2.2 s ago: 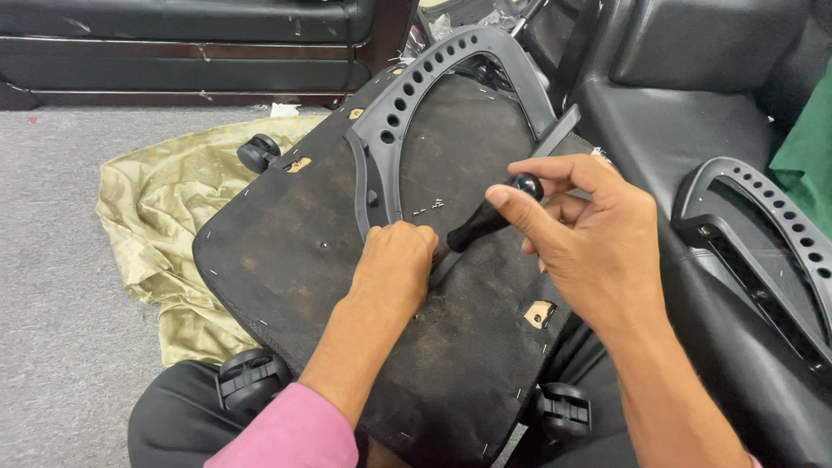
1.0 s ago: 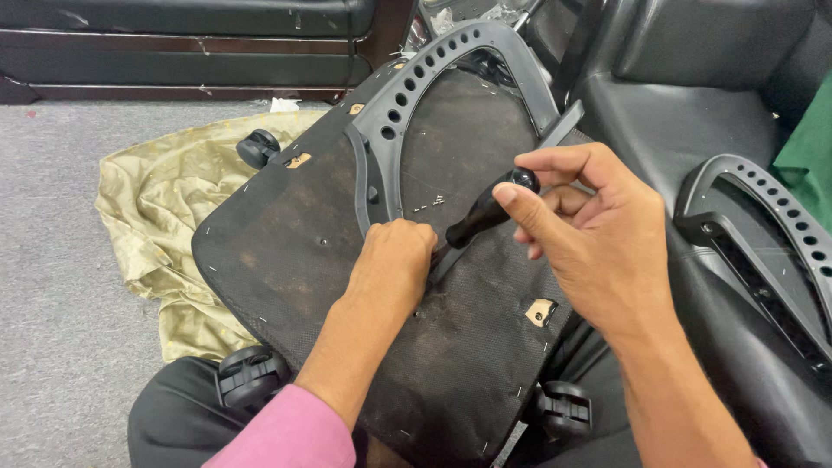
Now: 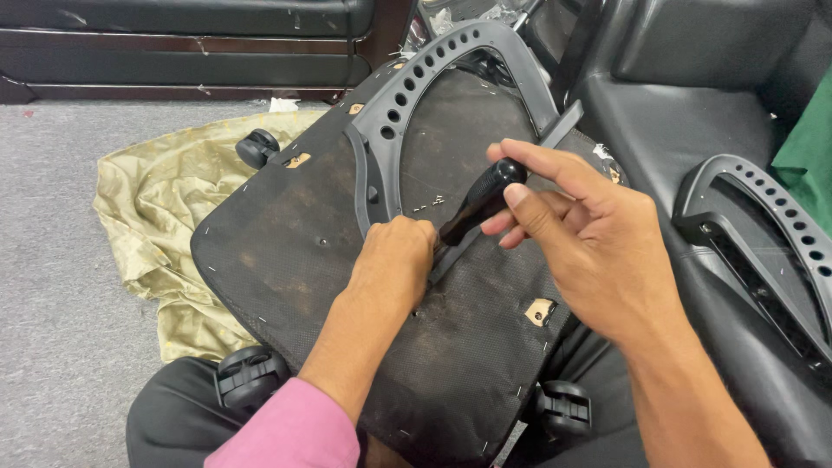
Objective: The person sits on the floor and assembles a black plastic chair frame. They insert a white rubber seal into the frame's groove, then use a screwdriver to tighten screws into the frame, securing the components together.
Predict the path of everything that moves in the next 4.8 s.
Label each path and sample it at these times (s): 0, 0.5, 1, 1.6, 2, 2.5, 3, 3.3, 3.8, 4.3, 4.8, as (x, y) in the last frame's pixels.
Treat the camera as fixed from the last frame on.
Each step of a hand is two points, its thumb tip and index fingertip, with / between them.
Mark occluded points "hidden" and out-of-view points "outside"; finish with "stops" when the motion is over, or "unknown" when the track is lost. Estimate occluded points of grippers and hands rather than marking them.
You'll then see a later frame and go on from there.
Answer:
black-handled screwdriver: (473, 211) (477, 216) (481, 221) (485, 215) (481, 214) (483, 225) (485, 229) (484, 221) (489, 224) (478, 213) (488, 219)
right hand: (509, 197)/(506, 153) (506, 198)/(500, 163) (504, 192)/(510, 167) (511, 202)/(510, 161) (512, 204)/(513, 163) (501, 205)/(503, 174) (499, 209)/(510, 184) (508, 206)/(505, 166) (514, 206)/(517, 180) (518, 203)/(520, 158) (511, 192)/(519, 165)

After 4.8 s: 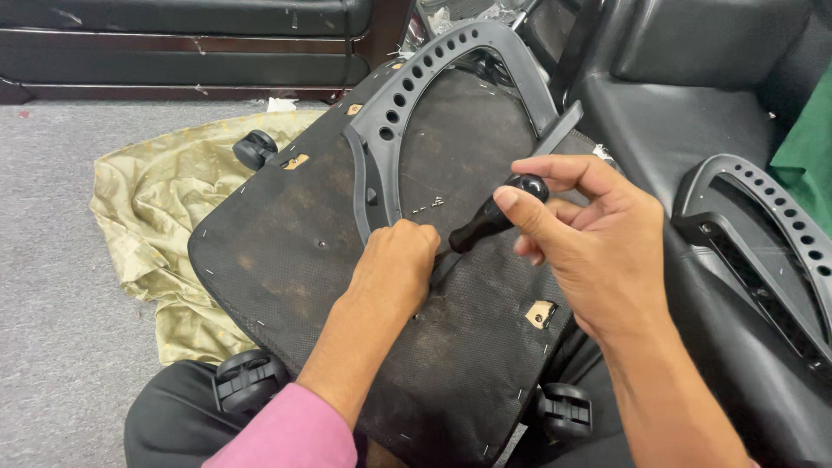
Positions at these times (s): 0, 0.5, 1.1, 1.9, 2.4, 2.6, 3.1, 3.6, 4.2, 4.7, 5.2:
black-handled screwdriver: (487, 220) (490, 223) (475, 219) (473, 217) (485, 222) (471, 220) (471, 227) (477, 223) (479, 228) (474, 222) (478, 221)
right hand: (510, 192)/(518, 165) (506, 193)/(510, 172) (502, 208)/(501, 169) (519, 213)/(506, 168) (509, 199)/(533, 176) (511, 210)/(511, 178) (502, 208)/(514, 183) (493, 202)/(518, 175) (470, 218)/(484, 193) (478, 211)/(497, 184) (486, 209)/(490, 169)

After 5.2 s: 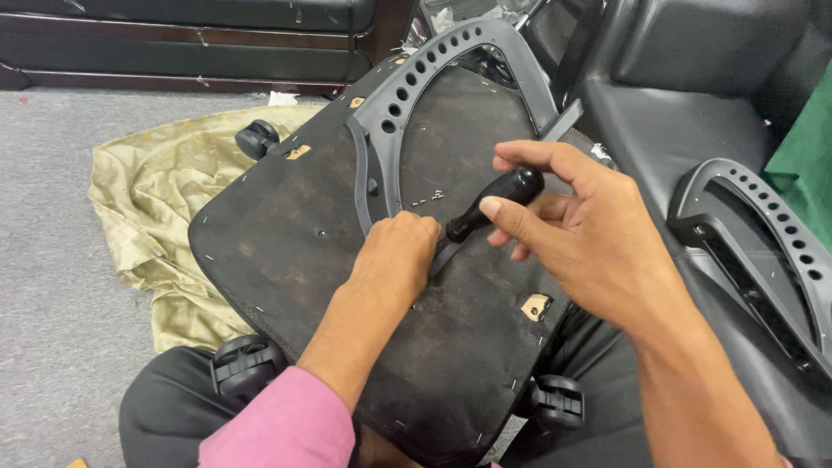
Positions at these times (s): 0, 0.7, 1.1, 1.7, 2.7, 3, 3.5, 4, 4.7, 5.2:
right hand: (492, 200)/(496, 161) (489, 208)/(504, 181) (498, 205)/(513, 174) (510, 200)/(523, 156) (519, 194)/(526, 163) (518, 203)/(536, 175) (521, 211)/(526, 175) (515, 201)/(537, 174) (512, 207)/(519, 174) (526, 201)/(542, 172)

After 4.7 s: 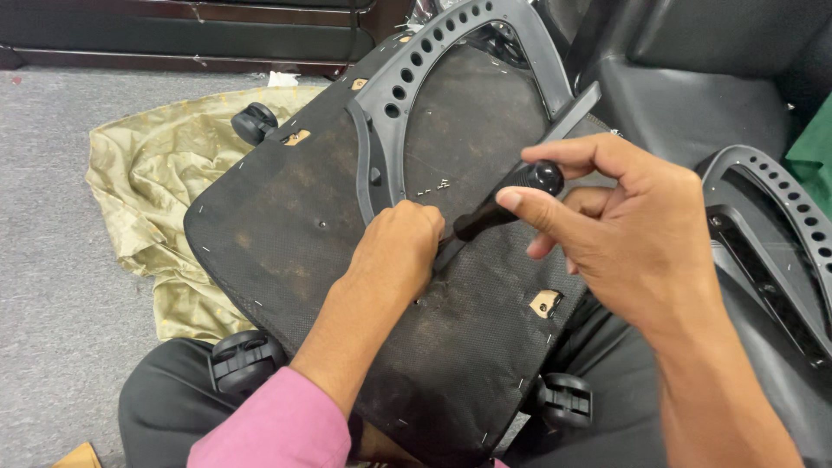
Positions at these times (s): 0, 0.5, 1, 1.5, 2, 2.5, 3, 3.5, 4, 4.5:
black-handled screwdriver: (495, 209) (505, 206) (505, 203) (499, 213) (503, 210) (509, 206) (502, 217) (516, 213) (511, 212) (507, 212)
right hand: (521, 196)/(529, 162) (535, 191)/(553, 160) (540, 199)/(548, 165) (530, 198)/(540, 176) (526, 190)/(547, 174) (544, 192)/(555, 161) (532, 200)/(535, 176) (549, 187)/(565, 187) (544, 197)/(554, 189) (517, 209)/(537, 183)

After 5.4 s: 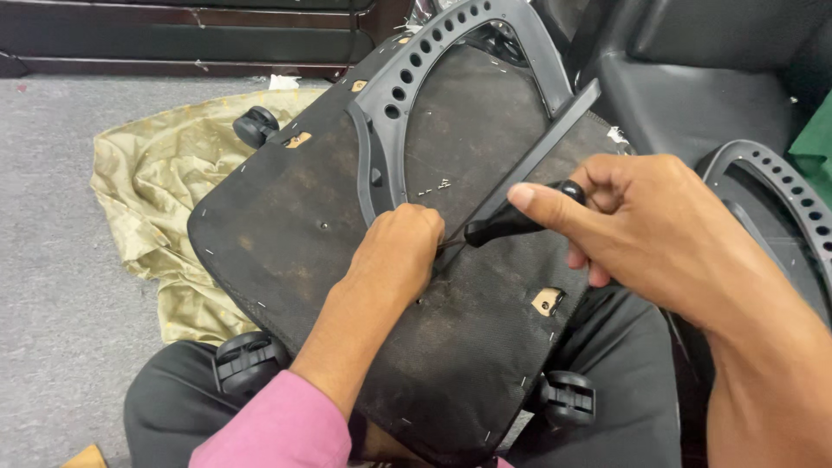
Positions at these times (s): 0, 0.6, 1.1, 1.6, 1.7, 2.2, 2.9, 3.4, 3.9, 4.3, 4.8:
right hand: (540, 216)/(580, 213) (531, 208)/(553, 197) (542, 216)/(582, 207) (527, 215)/(547, 176) (535, 208)/(560, 209) (534, 209)/(574, 206) (549, 197)/(590, 225) (532, 214)/(554, 176) (532, 206)/(552, 189) (543, 202)/(574, 205) (550, 212)/(583, 212)

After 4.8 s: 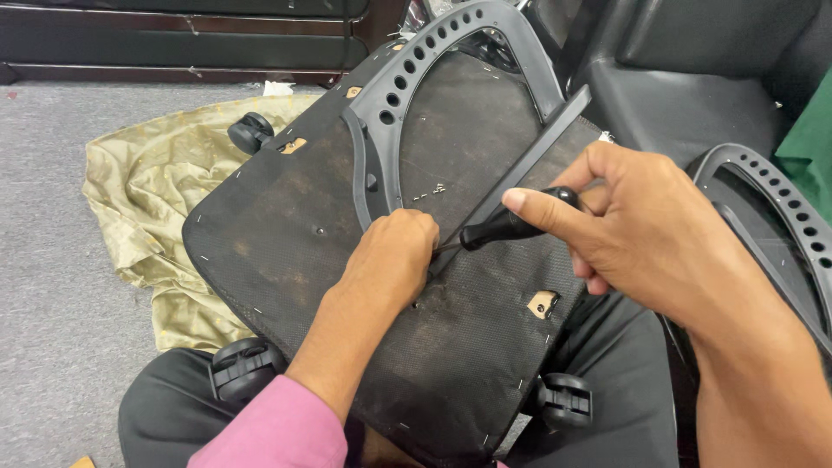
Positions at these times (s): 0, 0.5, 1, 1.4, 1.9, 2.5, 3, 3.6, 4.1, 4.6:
black-handled screwdriver: (507, 224) (493, 204) (503, 221) (502, 219) (504, 226) (503, 228) (507, 227) (503, 219) stops
right hand: (545, 214)/(578, 213) (524, 215)/(547, 167) (528, 226)/(537, 194) (517, 210)/(538, 195) (538, 223)/(581, 222) (520, 229)/(530, 211) (559, 222)/(607, 254) (519, 213)/(527, 174) (546, 215)/(581, 234) (535, 212)/(558, 200)

